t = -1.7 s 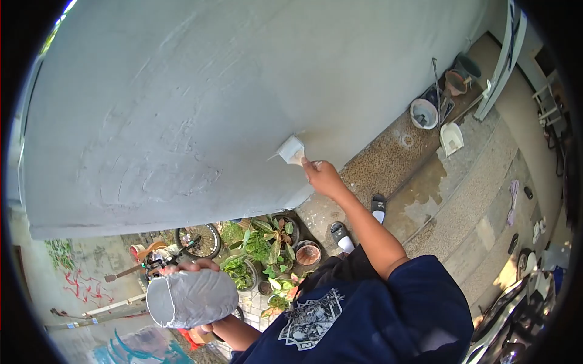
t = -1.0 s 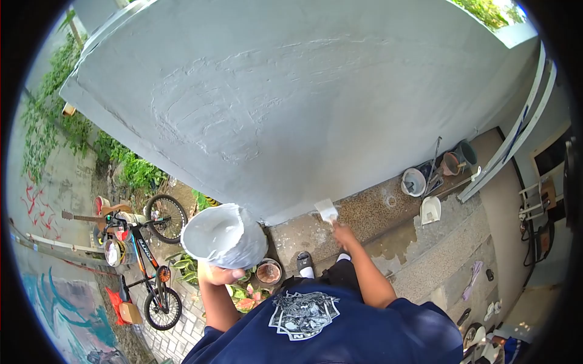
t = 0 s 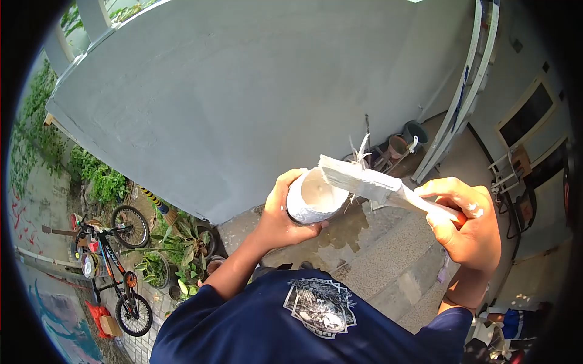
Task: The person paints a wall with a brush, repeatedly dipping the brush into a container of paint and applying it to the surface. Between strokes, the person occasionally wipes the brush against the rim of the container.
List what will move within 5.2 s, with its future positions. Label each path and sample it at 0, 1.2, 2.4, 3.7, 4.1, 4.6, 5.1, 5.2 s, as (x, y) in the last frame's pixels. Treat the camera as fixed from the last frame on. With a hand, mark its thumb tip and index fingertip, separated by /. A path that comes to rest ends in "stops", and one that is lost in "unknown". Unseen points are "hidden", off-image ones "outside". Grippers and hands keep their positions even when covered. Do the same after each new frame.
paint-covered plastic container: (315, 196) (381, 179) (322, 180) (340, 184) (297, 181) (145, 201) (122, 200) (119, 197)
wooden-handled paintbrush: (387, 190) (432, 178) (390, 170) (403, 189) (383, 140) (253, 182) (233, 189) (225, 176)
left hand: (323, 223)/(306, 172) (383, 201)/(375, 151) (336, 205)/(312, 157) (343, 211)/(330, 162) (306, 205)/(282, 162) (164, 211)/(133, 197) (137, 209)/(112, 196) (134, 207)/(112, 193)
right hand: (439, 218)/(427, 194) (453, 217)/(454, 190) (419, 197)/(423, 184) (459, 197)/(451, 181) (416, 158)/(410, 142) (259, 194)/(259, 198) (237, 195)/(239, 199) (227, 186)/(231, 190)

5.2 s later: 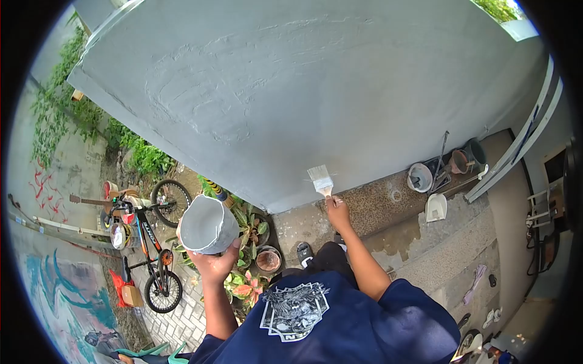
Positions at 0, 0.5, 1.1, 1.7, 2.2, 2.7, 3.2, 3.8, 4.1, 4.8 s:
paint-covered plastic container: (209, 226) (217, 201) (215, 204) (206, 205) (207, 196) (215, 196) (216, 193) (220, 202) (212, 209) (204, 218)
wooden-handled paintbrush: (323, 185) (355, 115) (338, 167) (333, 145) (341, 88) (337, 186) (355, 58) (337, 181) (353, 89) (336, 183)
left hand: (236, 242)/(194, 217) (243, 222)/(202, 189) (239, 224)/(200, 192) (232, 225)/(192, 194) (230, 216)/(194, 186) (239, 218)/(201, 184) (240, 217)/(203, 180) (244, 226)/(205, 189) (239, 232)/(198, 195) (230, 241)/(189, 206)
right hand: (327, 198)/(327, 201) (369, 138)/(371, 126) (345, 169)/(350, 164) (340, 153)/(346, 149) (352, 109)/(359, 103) (338, 183)/(342, 179) (364, 87)/(368, 82) (341, 180)/(344, 177) (363, 104)/(370, 92) (333, 185)/(338, 194)

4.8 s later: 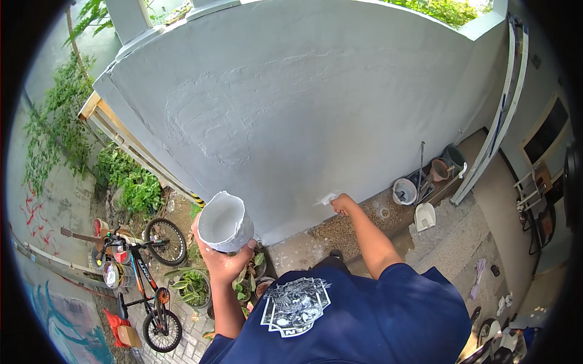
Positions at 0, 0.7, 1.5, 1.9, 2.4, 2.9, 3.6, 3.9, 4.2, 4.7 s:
paint-covered plastic container: (225, 223) (220, 216) (236, 201) (232, 206) (230, 188) (223, 199) (219, 197) (211, 204) (215, 189) (198, 203)
wooden-handled paintbrush: (330, 199) (325, 158) (327, 143) (332, 192) (329, 121) (327, 164) (323, 183) (322, 157) (333, 105) (320, 176)
left hand: (251, 242)/(210, 213) (246, 232)/(206, 207) (257, 221)/(222, 191) (255, 223)/(219, 195) (253, 206)/(222, 180) (244, 217)/(216, 191) (241, 216)/(214, 191) (233, 222)/(201, 198) (238, 207)/(210, 183) (221, 218)/(194, 201)
right hand: (327, 201)/(333, 208) (329, 166)/(329, 175) (332, 152)/(334, 164) (334, 191)/(340, 202) (337, 132)/(337, 150) (331, 167)/(337, 177) (329, 184)/(331, 195) (327, 159)/(329, 175) (336, 123)/(329, 139) (324, 181)/(327, 190)

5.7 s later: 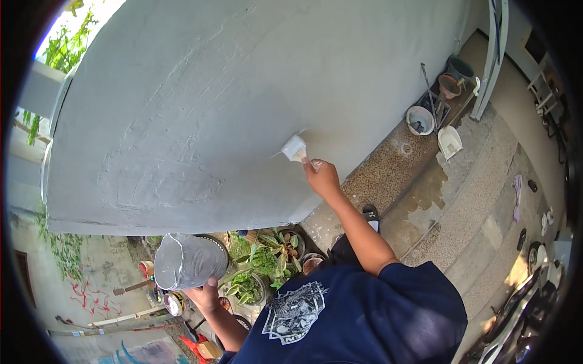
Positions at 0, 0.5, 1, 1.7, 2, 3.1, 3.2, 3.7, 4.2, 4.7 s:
paint-covered plastic container: (189, 261) (189, 269) (197, 262) (201, 273) (202, 266) (194, 262) (193, 263) (200, 276) (208, 277) (211, 286)
wooden-handled paintbrush: (297, 151) (324, 165) (285, 145) (319, 152) (290, 79) (270, 113) (292, 138) (304, 164) (270, 153) (312, 169)
left hand: (214, 280)/(186, 255) (207, 286)/(176, 263) (214, 283)/(184, 251) (221, 292)/(189, 261) (224, 287)/(197, 254) (217, 285)/(190, 244) (217, 286)/(189, 244) (223, 299)/(198, 262) (234, 298)/(201, 245) (236, 311)/(208, 275)
right hand: (305, 161)/(313, 172) (330, 171)/(335, 177) (296, 156)/(301, 171) (323, 156)/(331, 164) (305, 98)/(315, 124) (284, 129)/(295, 147) (299, 150)/(304, 161) (308, 172)/(315, 181) (279, 162)/(287, 172) (317, 173)/(324, 180)

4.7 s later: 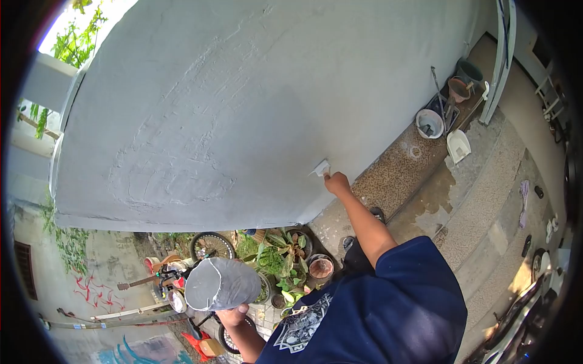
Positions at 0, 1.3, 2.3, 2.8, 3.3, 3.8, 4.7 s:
paint-covered plastic container: (221, 284) (242, 323) (310, 303) (316, 305) (312, 308) (334, 327) (338, 349)
wooden-handled paintbrush: (322, 170) (325, 173) (327, 162) (318, 170) (309, 149) (320, 174) (314, 187)
left hand: (246, 309)/(218, 273) (276, 323)/(225, 302) (322, 291)/(289, 289) (326, 292)/(291, 292) (312, 291)/(283, 294) (335, 317)/(303, 320) (367, 333)/(336, 338)
right hand: (327, 174)/(334, 181) (329, 181)/(335, 189) (331, 167)/(339, 176) (326, 172)/(334, 179) (314, 159)/(319, 168) (322, 174)/(329, 182) (320, 184)/(327, 193)

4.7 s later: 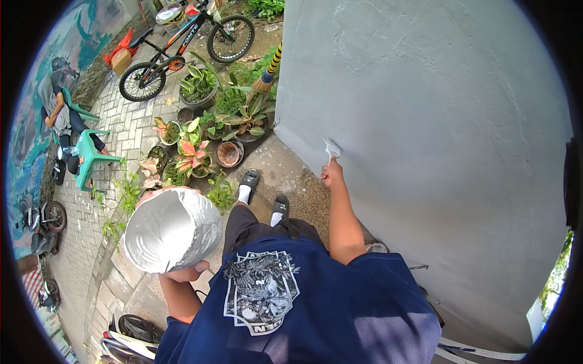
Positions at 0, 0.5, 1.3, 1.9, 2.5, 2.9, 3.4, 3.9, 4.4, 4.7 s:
paint-covered plastic container: (173, 230) (173, 198) hidden hidden hidden hidden (165, 131) (156, 132) (161, 134) (191, 130)
wooden-handled paintbrush: (332, 150) (379, 139) (359, 141) (330, 149) (342, 147) (342, 148) (347, 147) (368, 143) (317, 180) (335, 192)
left hand: (205, 259)/(185, 222) (203, 234)/(186, 197) unknown
right hand: (334, 156)/(326, 165) (370, 146)/(359, 151) (353, 152)/(339, 158) (331, 157)/(321, 163) (337, 152)/(327, 158) (339, 157)/(330, 164) (339, 152)/(330, 158) (360, 159)/(346, 162) (316, 186)/(308, 192) (328, 210)/(330, 207)

